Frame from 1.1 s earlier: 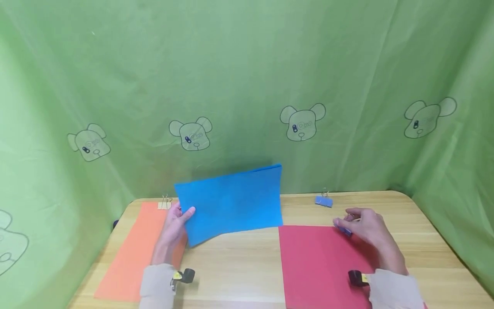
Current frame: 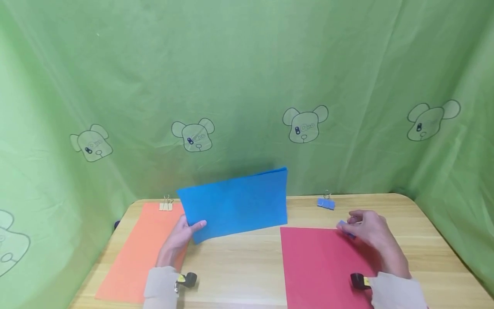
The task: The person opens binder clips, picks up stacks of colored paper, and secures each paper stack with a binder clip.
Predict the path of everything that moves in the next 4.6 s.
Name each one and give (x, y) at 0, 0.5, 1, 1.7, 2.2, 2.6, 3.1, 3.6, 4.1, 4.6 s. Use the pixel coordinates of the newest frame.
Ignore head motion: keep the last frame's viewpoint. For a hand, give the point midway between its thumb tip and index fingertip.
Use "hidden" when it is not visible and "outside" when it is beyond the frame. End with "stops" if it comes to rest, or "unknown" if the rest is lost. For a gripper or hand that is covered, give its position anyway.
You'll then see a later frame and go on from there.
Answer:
blue paper stack: (236, 204) (234, 204) (234, 206) (242, 208) (246, 211) (249, 211) (253, 213) (257, 214) stops
blue binder clip: (346, 229) (346, 227) (344, 217) (333, 209) (327, 207) (323, 206) (320, 206) (316, 206) (312, 207) (309, 208)
left hand: (218, 218) (215, 215) (216, 214) (221, 216) (224, 217) (227, 218) (231, 218) stops
right hand: (355, 218) (355, 219) (354, 214) (352, 203) (349, 202) (346, 202) (342, 201) (339, 201) (335, 202) (331, 202)

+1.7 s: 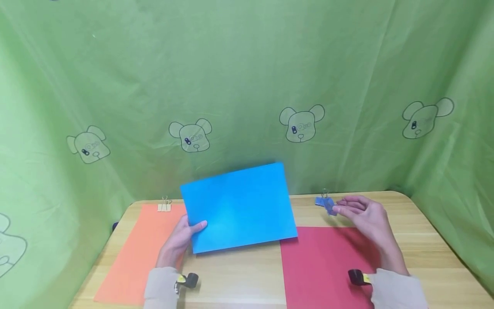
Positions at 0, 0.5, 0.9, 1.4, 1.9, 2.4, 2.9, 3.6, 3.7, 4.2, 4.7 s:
blue paper stack: (240, 208) (244, 210) (247, 211) (252, 212) (255, 214) (256, 214) (256, 214) (257, 214) (257, 213) (269, 233) (267, 246)
blue binder clip: (330, 207) (324, 205) (321, 205) (318, 205) (314, 204) (310, 205) (307, 206) (305, 205) (307, 204) (311, 207) (304, 210)
left hand: (219, 216) (223, 217) (226, 218) (229, 218) (232, 217) (232, 217) (232, 217) (233, 219) (234, 220) (234, 222) (242, 228)
right hand: (349, 201) (346, 200) (343, 200) (340, 199) (336, 199) (332, 200) (329, 200) (328, 200) (328, 199) (329, 197) (321, 198)

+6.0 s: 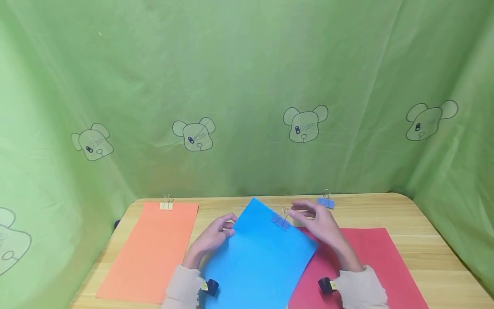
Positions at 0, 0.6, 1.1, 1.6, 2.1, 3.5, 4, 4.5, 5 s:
blue paper stack: (257, 260) (233, 249) (233, 251) stops
blue binder clip: (281, 222) (244, 199) (237, 203) stops
blue binder clip: (326, 203) (326, 203) (326, 203) (326, 203) (323, 202) (348, 227) (371, 235) (378, 239) (378, 243)
left hand: (248, 227) (221, 219) (220, 222) (222, 218) (220, 216) (263, 225) (293, 231) (306, 237) (304, 235)
right hand: (303, 207) (342, 193) (339, 191) (337, 194) (334, 194) (355, 213) (378, 218) (386, 225) (384, 228)

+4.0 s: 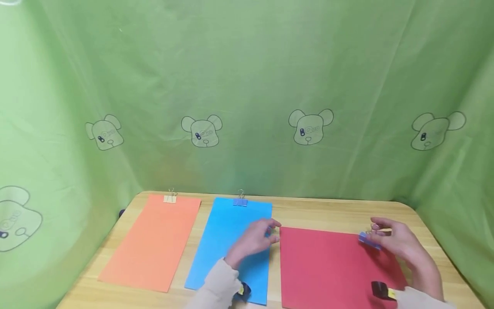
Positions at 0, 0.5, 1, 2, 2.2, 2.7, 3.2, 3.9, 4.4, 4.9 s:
red paper stack: (342, 270) (342, 270) (342, 270) (342, 272) (340, 269) (340, 264) (338, 255) (304, 208) (277, 205) (275, 215)
blue binder clip: (370, 240) (377, 245) (376, 249) (375, 251) (376, 250) (371, 251) (369, 245) (376, 222) (371, 222) (365, 220)
left hand: (292, 232) (304, 239) (302, 237) (305, 240) (307, 233) (315, 227) (312, 221) (275, 193) (248, 195) (251, 210)
right hand: (378, 225) (385, 232) (383, 235) (382, 236) (382, 235) (382, 239) (382, 237) (384, 218) (380, 218) (376, 215)

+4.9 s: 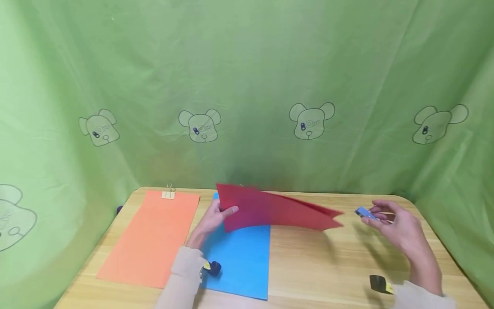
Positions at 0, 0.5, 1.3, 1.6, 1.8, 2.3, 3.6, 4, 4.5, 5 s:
red paper stack: (276, 210) (271, 216) (266, 204) (266, 205) (268, 206) (272, 206) (278, 205) (279, 205) stops
blue binder clip: (366, 215) (363, 215) (356, 206) (352, 201) (351, 200) (349, 200) (337, 199) stops
right hand: (377, 210) (374, 210) (374, 204) (375, 200) (374, 199) (374, 198) (361, 198) stops

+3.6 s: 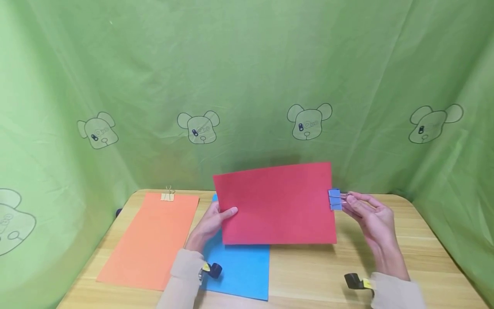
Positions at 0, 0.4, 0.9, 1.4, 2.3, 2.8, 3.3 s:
red paper stack: (277, 205) (278, 205) (280, 205) (281, 206) (304, 239) (315, 255) hidden
blue binder clip: (335, 199) (334, 199) (334, 200) (333, 199) (345, 204) (345, 212) hidden
left hand: (251, 206) (252, 206) (254, 208) (256, 209) (267, 225) (285, 248) unknown

